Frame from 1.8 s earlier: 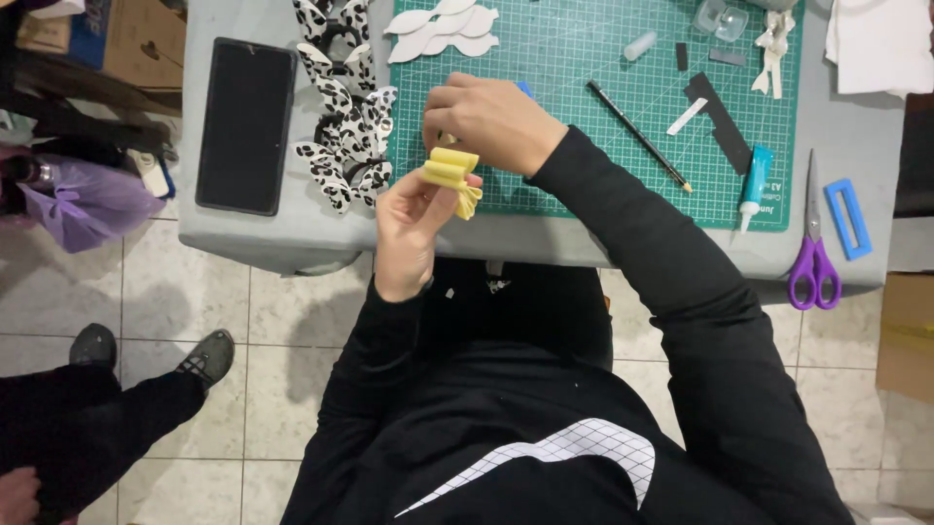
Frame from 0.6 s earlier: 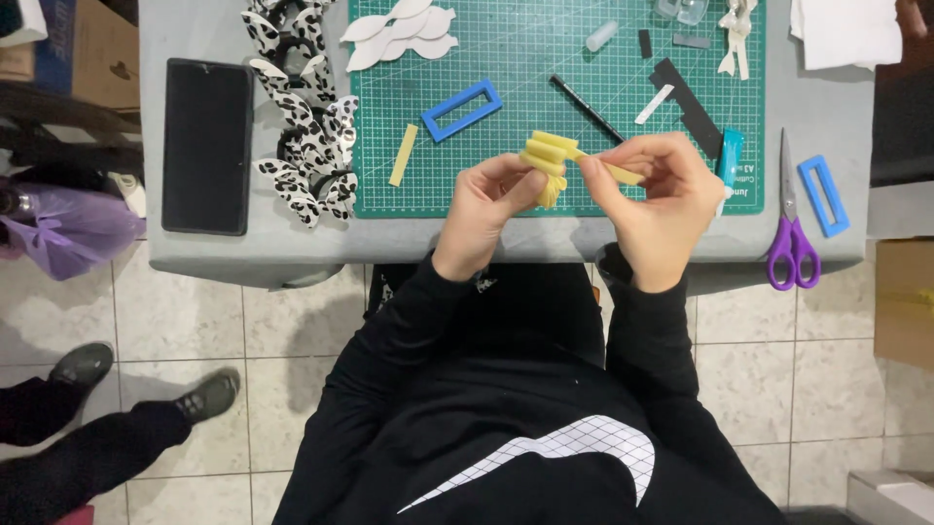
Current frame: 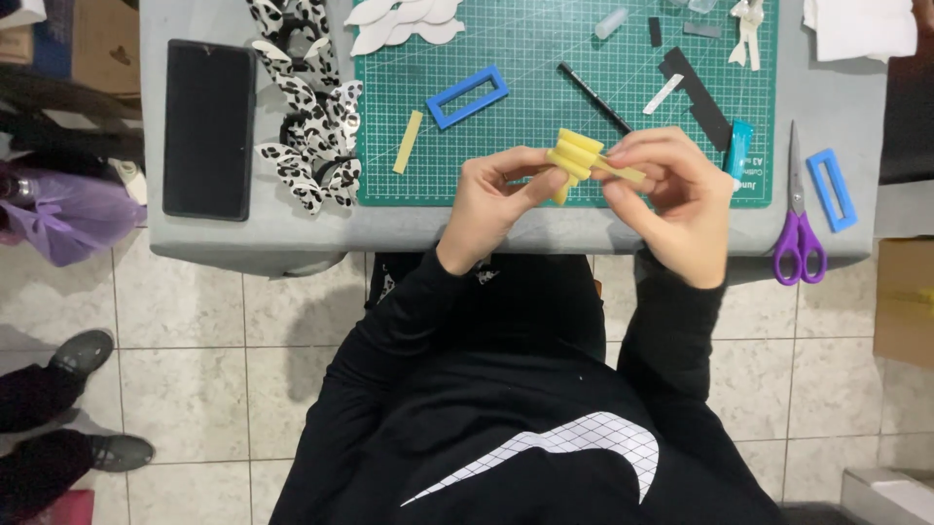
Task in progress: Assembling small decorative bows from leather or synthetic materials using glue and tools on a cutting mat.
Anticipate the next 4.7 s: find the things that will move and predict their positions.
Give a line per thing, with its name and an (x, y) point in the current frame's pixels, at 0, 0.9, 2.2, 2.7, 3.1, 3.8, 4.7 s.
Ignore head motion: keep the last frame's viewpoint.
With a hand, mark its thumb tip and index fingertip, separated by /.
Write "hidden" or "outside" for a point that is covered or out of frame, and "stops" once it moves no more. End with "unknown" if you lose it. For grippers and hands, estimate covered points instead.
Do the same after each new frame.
yellow looped bow: (572, 160) (573, 174) (579, 169) (585, 177) stops
narrow yellow strip: (617, 172) (603, 192) hidden hidden hidden hidden hidden
left hand: (558, 181)/(562, 159) (553, 188)/(568, 174) (565, 186)/(564, 163) (570, 192)/(571, 167) (571, 192)/(569, 167) (575, 197)/(573, 173) (574, 200)/(572, 174)
right hand: (609, 184)/(621, 154) (606, 207)/(607, 182) (616, 183)/(618, 163) (611, 190)/(628, 162) (612, 190)/(623, 170) stops

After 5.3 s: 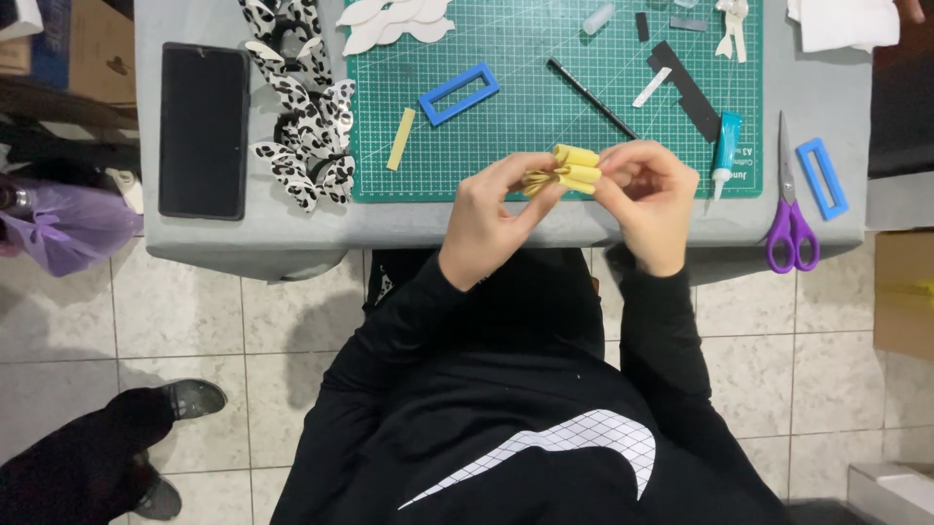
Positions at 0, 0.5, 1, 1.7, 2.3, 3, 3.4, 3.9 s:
yellow looped bow: (565, 172) (479, 201) (476, 179) (552, 155) (559, 152) (565, 152) (562, 165) (567, 182)
narrow yellow strip: (400, 139) (400, 139) (403, 101) (616, 148) (603, 165) (590, 168) (562, 123) (566, 126)
left hand: (560, 189)/(552, 157) (472, 215)/(465, 191) (465, 194)/(457, 161) (525, 168)/(540, 138) (526, 165)/(540, 136) (532, 164)/(546, 134) (553, 177)/(556, 155) (556, 191)/(563, 176)
right hand: (596, 174)/(617, 162) (432, 128)/(422, 109) (411, 108)/(401, 83) (606, 142)/(622, 135) (600, 156)/(599, 144) (591, 171)/(597, 150) (578, 199)/(612, 119) (586, 193)/(589, 143)

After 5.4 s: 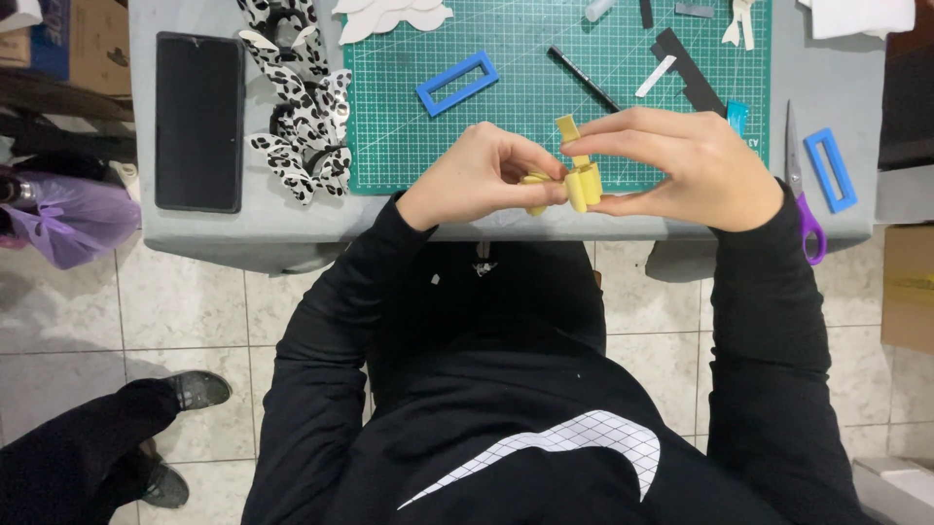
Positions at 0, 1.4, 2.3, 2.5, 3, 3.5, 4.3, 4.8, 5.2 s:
yellow looped bow: (569, 187) (572, 191) (566, 148) (565, 145) (568, 144) (564, 141) (566, 144) (563, 151) (571, 168)
left hand: (558, 195)/(567, 180) (561, 199)/(572, 178) (557, 161)/(559, 138) (554, 158)/(557, 130) (555, 157)/(556, 136) (554, 158)/(554, 133) (557, 156)/(562, 134) (560, 158)/(561, 136) (558, 170)/(568, 158)
right hand: (587, 196)/(572, 145) (591, 199)/(584, 159) (609, 118)/(594, 124) (600, 147)/(597, 131) (598, 143)/(605, 118) (592, 140)/(607, 133) (596, 138)/(592, 118) (591, 146)/(597, 126) (594, 196)/(590, 134)

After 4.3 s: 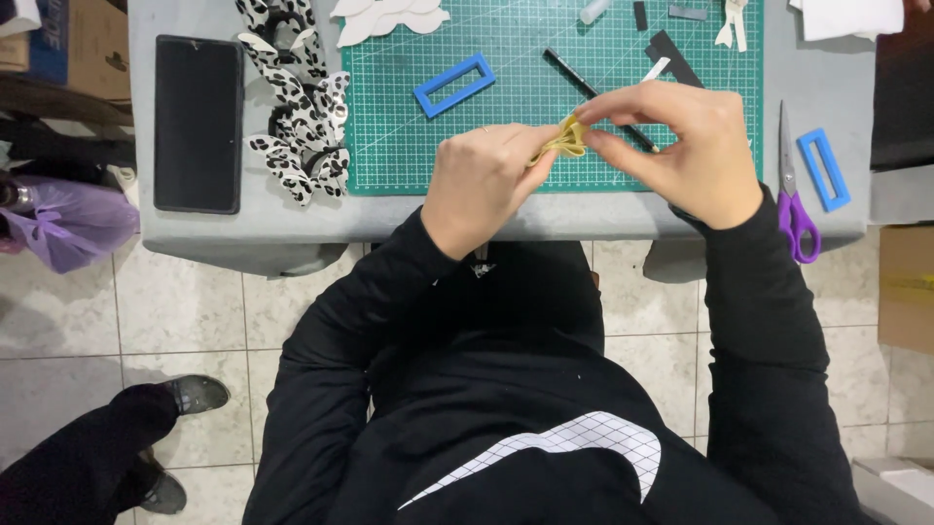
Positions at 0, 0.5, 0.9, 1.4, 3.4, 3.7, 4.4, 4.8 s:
yellow looped bow: (563, 140) (561, 147) (569, 164) (569, 166) hidden outside stops
left hand: (555, 153)/(559, 130) (558, 154)/(559, 132) (556, 166)/(565, 155) (555, 169)/(568, 158) unknown
right hand: (594, 133)/(590, 113) (588, 142)/(595, 122) (592, 192)/(588, 130) (593, 185)/(588, 128) (608, 163)/(610, 151) (621, 170)/(624, 156) unknown

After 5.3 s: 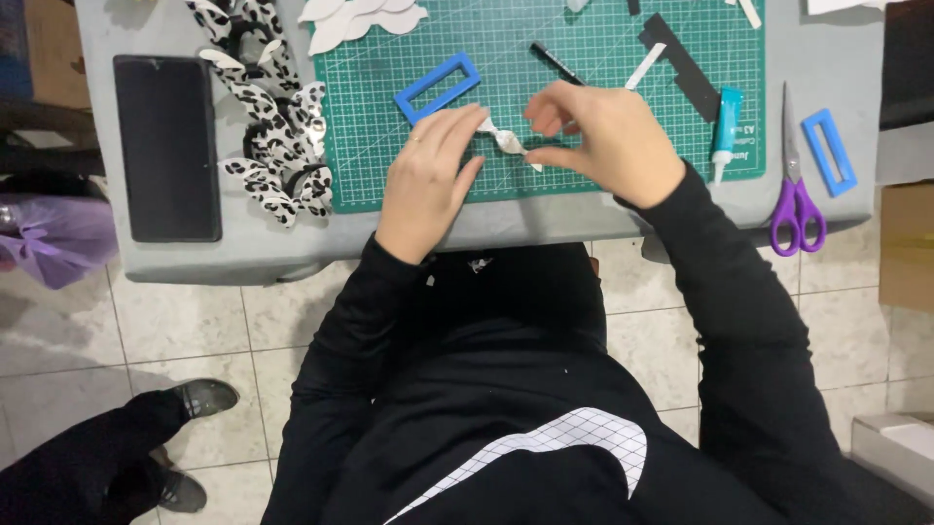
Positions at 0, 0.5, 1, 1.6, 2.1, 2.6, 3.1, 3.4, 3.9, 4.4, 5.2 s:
flat white bow-tail cutout: (521, 152) (540, 145) (522, 182) (522, 182) (511, 179) stops
teal glue tube: (725, 128) (725, 128) (725, 128) (746, 111) (591, 143) (568, 148) stops
left hand: (482, 162)/(481, 107) (481, 154)/(489, 108) (494, 158)/(497, 109) (512, 225)/(513, 193) (554, 244)/(520, 179) stops
right hand: (527, 163)/(532, 115) (543, 152)/(549, 123) (610, 165)/(618, 152) (737, 143)/(754, 116) (626, 133)/(621, 123) (599, 142)/(596, 142) (592, 142)/(592, 147) stops

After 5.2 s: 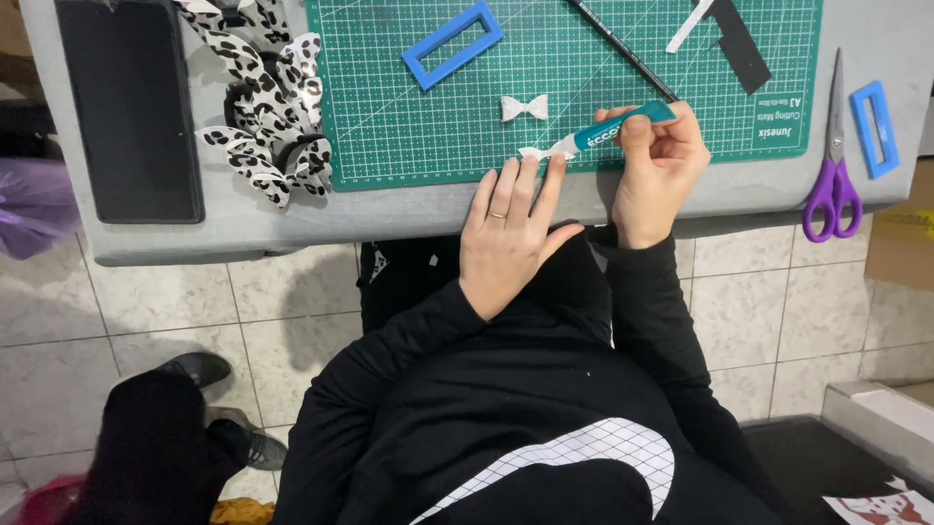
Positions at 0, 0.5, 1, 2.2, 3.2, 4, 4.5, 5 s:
small white bow: (524, 106) (524, 106) (524, 106) (524, 106) (528, 143) (531, 150) stops
flat white bow-tail cutout: (546, 153) (545, 153) (544, 153) (529, 172) (519, 161) (531, 161) stops
teal glue tube: (611, 127) (616, 125) (616, 127) (792, 108) (786, 115) stops
left hand: (579, 224)/(557, 157) (579, 225)/(561, 159) (579, 225)/(563, 160) (520, 203)/(510, 148) (494, 169)/(490, 154) (524, 168)/(516, 128) (520, 168)/(518, 148) (520, 167)/(517, 153)
right hand: (633, 113)/(636, 123) (637, 110)/(640, 122) (637, 110)/(638, 123) (820, 81)/(843, 56) (541, 159)/(551, 120) (549, 164)/(560, 147) (546, 168)/(549, 148) (545, 167)/(545, 148)

